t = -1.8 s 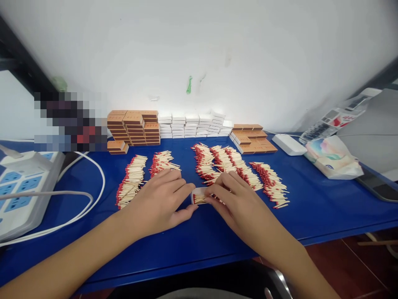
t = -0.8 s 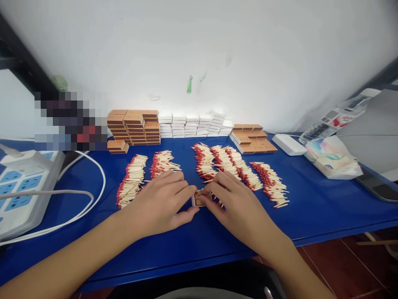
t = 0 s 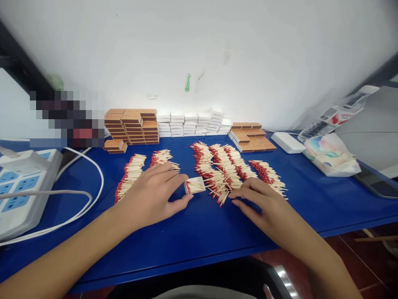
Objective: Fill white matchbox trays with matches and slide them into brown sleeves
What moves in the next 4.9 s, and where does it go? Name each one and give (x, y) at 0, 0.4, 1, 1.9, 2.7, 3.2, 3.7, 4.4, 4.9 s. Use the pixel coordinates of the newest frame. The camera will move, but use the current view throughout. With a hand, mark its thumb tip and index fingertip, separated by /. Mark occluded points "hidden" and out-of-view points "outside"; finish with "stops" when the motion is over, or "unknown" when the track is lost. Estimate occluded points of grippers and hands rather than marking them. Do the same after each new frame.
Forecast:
right hand: (237, 199)/(228, 198) (234, 199)/(227, 200) (230, 201)/(222, 202) (226, 200)/(225, 204) (234, 197)/(227, 198) (229, 198)/(223, 200) (228, 197)/(223, 200) (226, 197)/(221, 200) (220, 194)/(217, 197)

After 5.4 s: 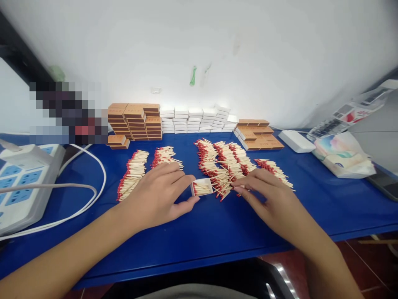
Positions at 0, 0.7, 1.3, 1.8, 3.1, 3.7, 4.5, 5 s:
red-tipped match: hidden (224, 200) (224, 205) (204, 190) hidden hidden hidden hidden
right hand: (240, 188)/(233, 188) (233, 199)/(224, 197) (229, 202)/(229, 207) (214, 189)/(209, 189) (238, 195)/(234, 196) (252, 199)/(246, 196) (249, 195)/(246, 195) (248, 192)/(250, 194)

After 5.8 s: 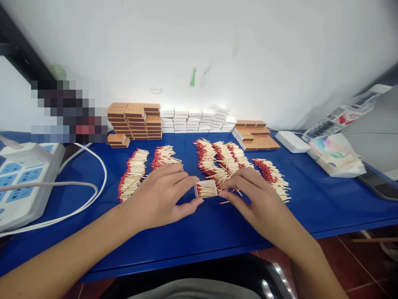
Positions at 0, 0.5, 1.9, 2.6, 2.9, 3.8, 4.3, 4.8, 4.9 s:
right hand: (224, 192)/(222, 191) (224, 189)/(223, 191) (228, 188)/(227, 193) (230, 203)/(229, 206) (231, 197)/(230, 199) (247, 192)/(248, 192) (248, 191)/(245, 190) (250, 191)/(249, 192) (246, 191)/(245, 192)

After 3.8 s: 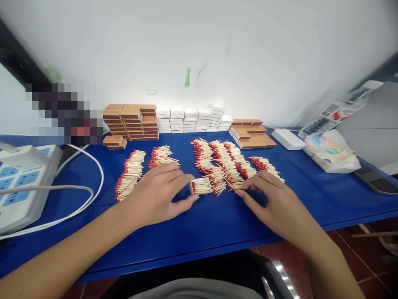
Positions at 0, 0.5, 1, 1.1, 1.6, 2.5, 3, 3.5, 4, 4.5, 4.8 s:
red-tipped match: hidden hidden (239, 189) (234, 190) (201, 190) hidden hidden hidden hidden hidden hidden
red-tipped match: hidden hidden hidden hidden hidden hidden hidden (237, 192) (234, 201) (210, 194) (202, 193)
right hand: (242, 191)/(243, 190) (244, 189)/(241, 189) (245, 189)/(245, 190) (241, 190)/(240, 190) (206, 186)/(206, 190) (244, 190)/(237, 188) (244, 190)/(237, 189) (243, 194)/(237, 192) (239, 199)/(241, 205) (220, 193)/(219, 195) (209, 193)/(207, 194)

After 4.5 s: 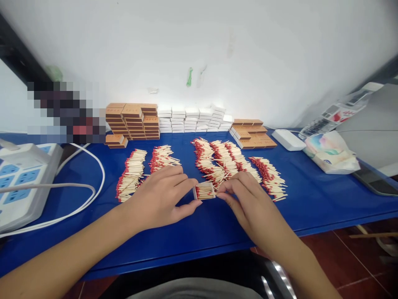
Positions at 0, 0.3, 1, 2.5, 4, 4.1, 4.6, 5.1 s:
red-tipped match: (211, 194) (203, 192) hidden hidden hidden hidden hidden hidden
right hand: (222, 193)/(220, 195) (211, 193)/(208, 193) (235, 190)/(241, 196) (237, 192)/(236, 194) (240, 187)/(236, 186) (240, 187)/(236, 187) (241, 187)/(234, 186) (242, 189)/(240, 192)

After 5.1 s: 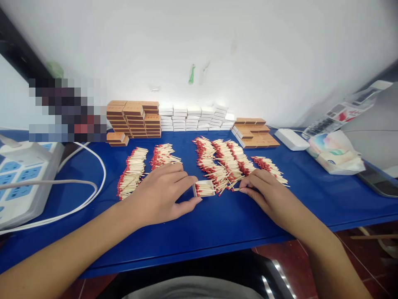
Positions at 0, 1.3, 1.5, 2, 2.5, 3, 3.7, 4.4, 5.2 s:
red-tipped match: hidden hidden hidden (236, 186) (217, 185) hidden hidden hidden hidden
red-tipped match: hidden hidden hidden hidden hidden hidden (234, 187) (234, 194) (228, 201)
right hand: (244, 188)/(242, 191) (243, 187)/(235, 183) (240, 186)/(233, 185) (245, 186)/(245, 188) (226, 184)/(224, 186) (216, 183)/(213, 186) (244, 187)/(245, 192) (243, 192)/(244, 199) (235, 199)/(236, 205)

